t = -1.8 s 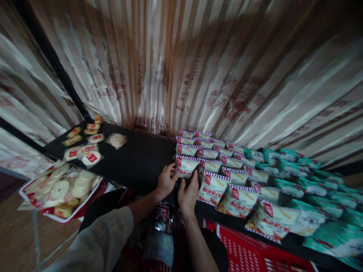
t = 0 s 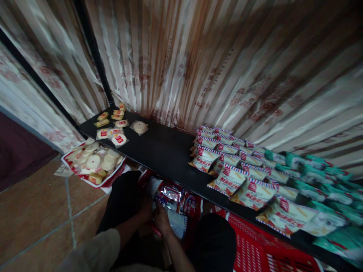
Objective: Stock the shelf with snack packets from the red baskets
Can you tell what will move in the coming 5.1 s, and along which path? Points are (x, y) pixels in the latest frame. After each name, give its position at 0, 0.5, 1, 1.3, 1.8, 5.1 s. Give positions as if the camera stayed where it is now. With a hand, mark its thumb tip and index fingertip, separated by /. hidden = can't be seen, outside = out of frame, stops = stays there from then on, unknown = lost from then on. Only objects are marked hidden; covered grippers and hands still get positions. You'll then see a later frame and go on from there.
white snack packet with striped edges: (156, 218) (158, 211) (166, 199) (172, 198) (182, 190) (205, 169)
right hand: (157, 211)/(152, 202) (165, 210)/(160, 199) (175, 201)/(172, 195) (183, 196)/(180, 192) (195, 190)/(201, 183) (199, 184)/(214, 177)

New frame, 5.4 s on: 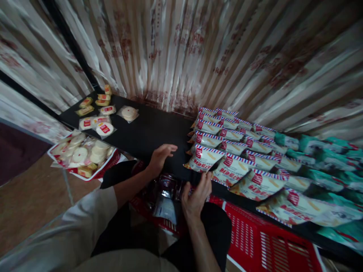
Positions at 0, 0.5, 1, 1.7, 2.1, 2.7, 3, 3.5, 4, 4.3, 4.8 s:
white snack packet with striped edges: (166, 209) (161, 204) (165, 197) (173, 204) (185, 235) (185, 196) (202, 201) (211, 194) (231, 187) (218, 179) (224, 180)
left hand: (170, 147)/(177, 149) (156, 212)/(159, 203) (162, 197)/(162, 189) (165, 202)/(167, 182) (175, 221)/(180, 209) (177, 206)/(171, 188) (187, 216)/(182, 202) (204, 208)/(203, 191) (223, 197)/(219, 179) (213, 191)/(207, 175) (218, 191)/(215, 179)
right hand: (189, 183)/(202, 173) (169, 216)/(168, 199) (165, 210)/(170, 195) (179, 206)/(173, 196) (197, 236)/(192, 217) (224, 215)/(198, 201) (208, 216)/(208, 194) (217, 211)/(223, 191) (235, 202)/(243, 189) (221, 194)/(229, 181) (228, 195)/(236, 183)

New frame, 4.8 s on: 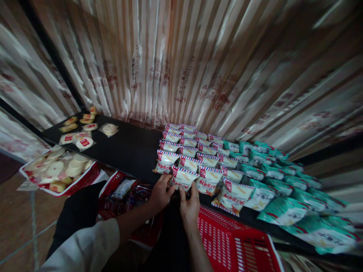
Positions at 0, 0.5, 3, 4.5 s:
white snack packet with striped edges: (123, 190) (123, 190) (128, 198) (166, 171)
left hand: (174, 186)/(174, 177) (177, 182)/(176, 173) (121, 199)/(128, 193) (158, 177)/(157, 166)
right hand: (182, 188)/(191, 180) (185, 183)/(196, 176) (132, 207)/(128, 191) (160, 190)/(170, 177)

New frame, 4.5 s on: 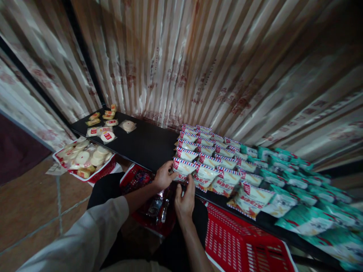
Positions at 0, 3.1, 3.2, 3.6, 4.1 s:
left hand: (177, 173)/(176, 164) (186, 136)/(185, 137) (186, 136)/(185, 136) (181, 140)/(183, 138) (182, 140)/(185, 137)

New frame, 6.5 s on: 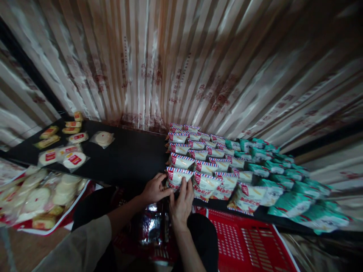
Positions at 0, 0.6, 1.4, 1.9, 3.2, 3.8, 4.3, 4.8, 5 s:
red and silver foil packet: (150, 227) (150, 227) (150, 227) (150, 227) (148, 229) (147, 216) (147, 212) (144, 213) (137, 214)
right hand: (172, 189)/(185, 179) (196, 193)/(217, 190) (196, 193)/(214, 188) (193, 203)/(212, 197) (165, 221)/(164, 212) (151, 227)/(154, 218) (152, 227)/(150, 217) (150, 224)/(148, 220) (143, 218)/(145, 216)

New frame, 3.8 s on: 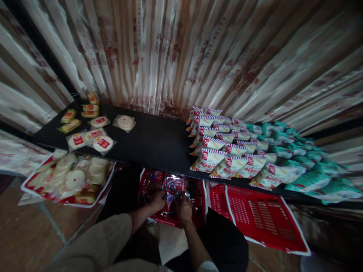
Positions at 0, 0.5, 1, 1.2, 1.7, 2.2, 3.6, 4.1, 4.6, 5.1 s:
red and silver foil packet: (172, 193) (172, 190) (172, 191) (171, 192) (165, 174) (163, 145) (172, 123) (178, 121) stops
left hand: (163, 203)/(166, 197) (165, 201)/(166, 193) (164, 193)/(166, 191) (165, 181)/(168, 184) (161, 162)/(158, 160) (151, 134)/(149, 133) (169, 124)/(167, 122) (174, 127)/(174, 123) stops
right hand: (178, 201)/(178, 194) (178, 201)/(175, 194) (180, 199)/(176, 197) (177, 195)/(177, 193) (173, 182)/(175, 180) (174, 154)/(176, 152) (180, 118)/(186, 113) (181, 126)/(180, 121) (177, 129)/(176, 122) (180, 129)/(178, 122)

